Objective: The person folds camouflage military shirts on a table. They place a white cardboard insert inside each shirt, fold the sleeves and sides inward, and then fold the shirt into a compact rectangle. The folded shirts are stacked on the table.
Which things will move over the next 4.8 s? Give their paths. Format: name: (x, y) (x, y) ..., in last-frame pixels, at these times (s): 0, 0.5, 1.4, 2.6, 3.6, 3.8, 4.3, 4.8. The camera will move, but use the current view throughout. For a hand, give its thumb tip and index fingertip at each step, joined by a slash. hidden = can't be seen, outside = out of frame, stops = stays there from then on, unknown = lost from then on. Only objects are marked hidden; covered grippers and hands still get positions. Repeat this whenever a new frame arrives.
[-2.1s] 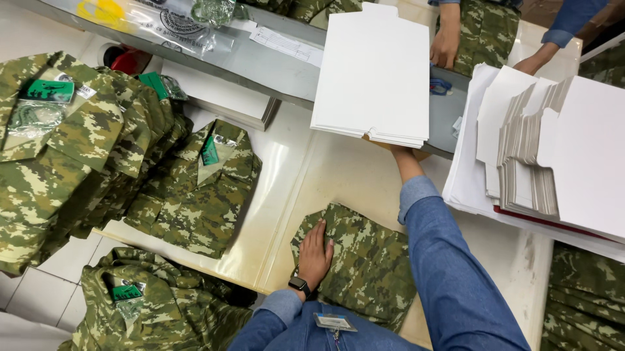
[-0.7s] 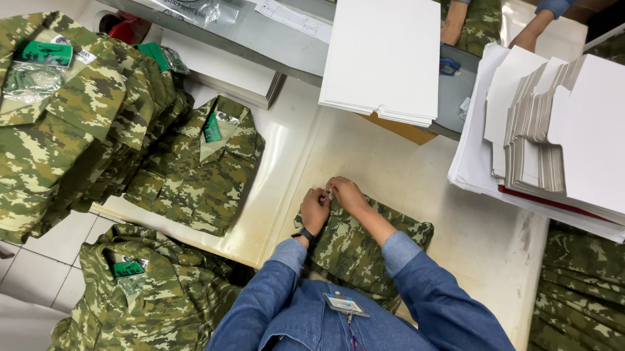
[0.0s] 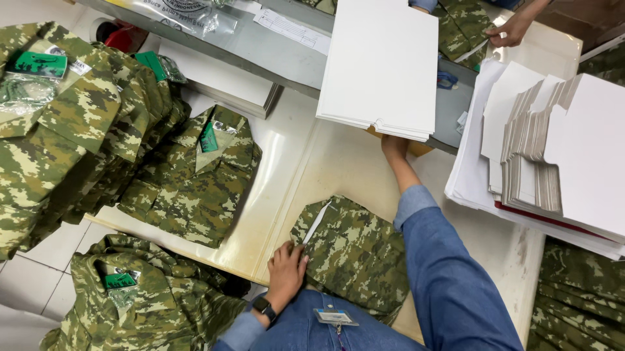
camouflage shirt: (352, 253) (353, 253) (354, 252) (376, 249) (367, 253) (365, 250) (283, 223) (204, 177)
left hand: (310, 262)/(304, 249) (300, 255)/(301, 253) (307, 258)/(306, 258) (314, 258)/(308, 256) (342, 284)/(340, 260) (339, 287)/(319, 260) (210, 277)/(198, 259) (54, 223)/(2, 186)
right hand: (386, 126)/(391, 115) (386, 115)/(394, 104) (392, 137)/(404, 131) (334, 259)/(318, 253) (399, 276)/(403, 267) (395, 268)/(401, 265) (325, 238)/(325, 229) (228, 198)/(265, 193)

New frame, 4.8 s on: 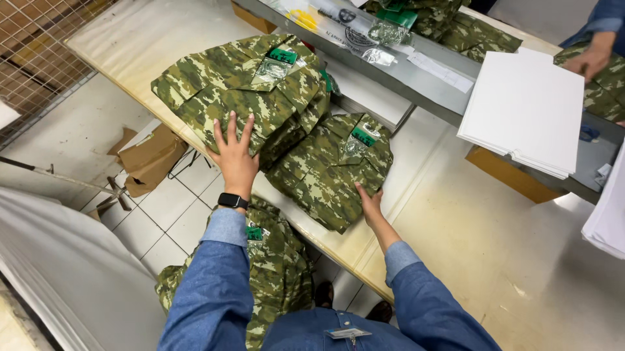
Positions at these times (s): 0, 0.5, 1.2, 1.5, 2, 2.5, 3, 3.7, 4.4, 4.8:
camouflage shirt: (332, 171) (315, 149) (303, 158) (306, 148) stops
camouflage shirt: (269, 273) (269, 273) (269, 273) (269, 273) (237, 276) (421, 252) (425, 262) (430, 263) (430, 254) (445, 280)
left hand: (258, 162)/(255, 125) (246, 138)/(235, 103) (230, 125)/(211, 100) (279, 242)/(263, 236) (201, 287)/(203, 274) (462, 251)/(470, 219) (428, 279)/(419, 255) (420, 266)/(421, 248) (392, 192)/(393, 179) (382, 225)/(373, 225)
right hand: (357, 187)/(380, 195) (334, 159)/(346, 168) (327, 160)/(339, 168) (338, 179)/(348, 177) (286, 307)/(291, 295) (567, 325)/(589, 320) (500, 295)/(501, 285) (448, 278)/(441, 272) (490, 242)/(497, 229) (538, 301)/(533, 299)

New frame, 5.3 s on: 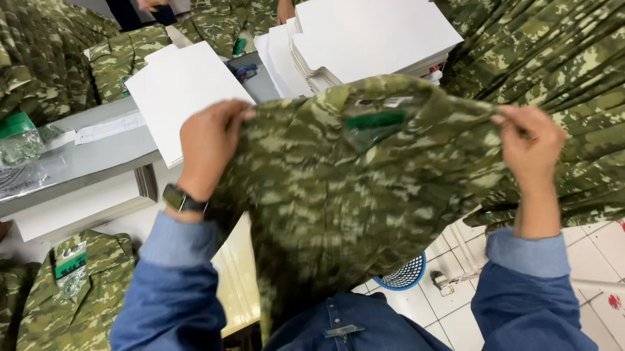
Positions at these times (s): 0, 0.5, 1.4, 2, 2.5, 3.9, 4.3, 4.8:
camouflage shirt: (347, 190) (370, 226) (332, 213) (323, 216) (323, 216) (335, 203) (335, 208) (344, 202)
white cardboard insert: hidden hidden (378, 38) (378, 38) (377, 32) (291, 246) (282, 255) (281, 256)
left hand: (250, 120)/(251, 119) (223, 169)/(238, 176) (288, 282)/(279, 263) (259, 290)/(239, 278) (257, 286)/(237, 273) (203, 277)/(211, 269) (218, 282)/(207, 274) (258, 270)/(242, 250)
right hand: (509, 128)/(501, 122) outside/(422, 335) (426, 208)/(440, 203) (346, 86)/(353, 63) (353, 60)/(353, 59) (323, 219)/(323, 212) (310, 228)/(314, 217) (310, 230)/(313, 208)

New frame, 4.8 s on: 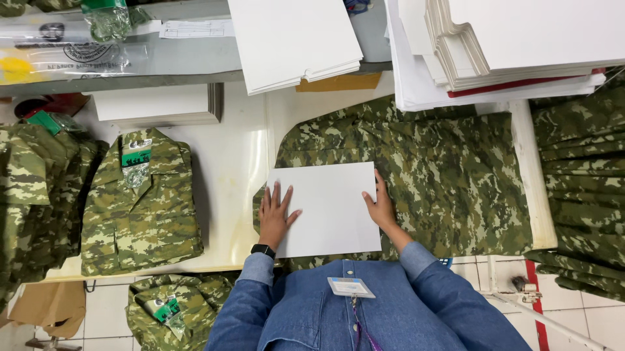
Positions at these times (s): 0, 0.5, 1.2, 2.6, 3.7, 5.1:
camouflage shirt: (410, 180) (410, 180) (410, 165) (413, 191) (401, 205) (396, 202)
white cardboard insert: (324, 210) (326, 208) (270, 194) stops
left hand: (303, 217)/(293, 193) (305, 214)/(296, 189) (304, 213)/(294, 181) (305, 227)/(300, 200) (306, 226)/(304, 217) (306, 220)/(301, 218)
right hand: (367, 197)/(377, 176) (375, 195)/(383, 179) (339, 141)/(343, 125) (457, 143)/(467, 134) (446, 254)/(448, 267) (413, 251)/(420, 231)

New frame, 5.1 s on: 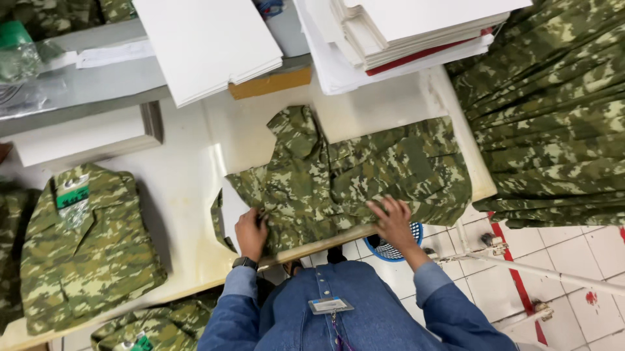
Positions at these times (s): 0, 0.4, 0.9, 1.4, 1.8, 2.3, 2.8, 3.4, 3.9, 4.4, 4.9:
camouflage shirt: (347, 185) (345, 180) (335, 186) (338, 183) (337, 185) (330, 182) (328, 176) (323, 186) (313, 192) (319, 200) (321, 194)
left hand: (267, 222)/(262, 222) (264, 219)/(258, 219) (259, 216)/(251, 214) (259, 213)/(251, 217) (259, 212)/(250, 217) (258, 211)/(250, 216) (257, 210)/(247, 216) (258, 211)/(252, 217) (250, 215)/(230, 215) (256, 213)/(238, 217) (253, 212)/(236, 213)
right hand: (372, 227)/(373, 206) (452, 155)/(457, 139) (289, 160)/(297, 132) (444, 175)/(433, 168) (440, 170)/(441, 167) (301, 90)/(295, 81) (288, 61)/(293, 54) (252, 200)/(251, 201) (252, 215)/(244, 216) (255, 216)/(240, 218) (256, 211)/(251, 214)

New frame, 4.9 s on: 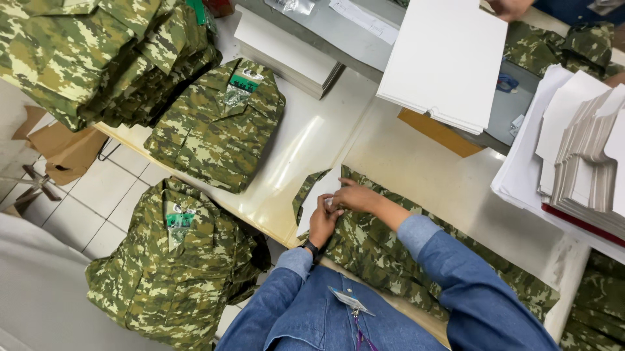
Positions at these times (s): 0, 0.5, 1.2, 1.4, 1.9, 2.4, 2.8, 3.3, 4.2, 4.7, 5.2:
camouflage shirt: (405, 255) (417, 250) (429, 258) (437, 260) (422, 262) (418, 259) (415, 241) (409, 234) (392, 201) (390, 215) (391, 223)
white cardboard insert: (318, 193) (318, 193) (333, 201) (333, 202) (331, 205) (339, 212) (344, 181) (383, 190) hidden hidden hidden
left hand: (343, 215)/(331, 203) (342, 216)/(333, 208) (332, 189)/(338, 171) (346, 198)/(353, 176) (357, 238)/(379, 237) (401, 299)/(404, 265) (386, 259)/(394, 251) (380, 289)/(368, 286) (357, 226)/(347, 223) (381, 178)/(354, 175) (382, 178)/(357, 180)
right hand: (341, 214)/(337, 213) (336, 215)/(339, 213) (350, 175)/(345, 170) (378, 199)/(378, 182) (482, 307)/(486, 317) (486, 297)/(494, 298) (508, 314)/(532, 333) (426, 212)/(422, 212) (411, 253)/(408, 272) (436, 191)/(429, 197) (400, 207)/(401, 214)

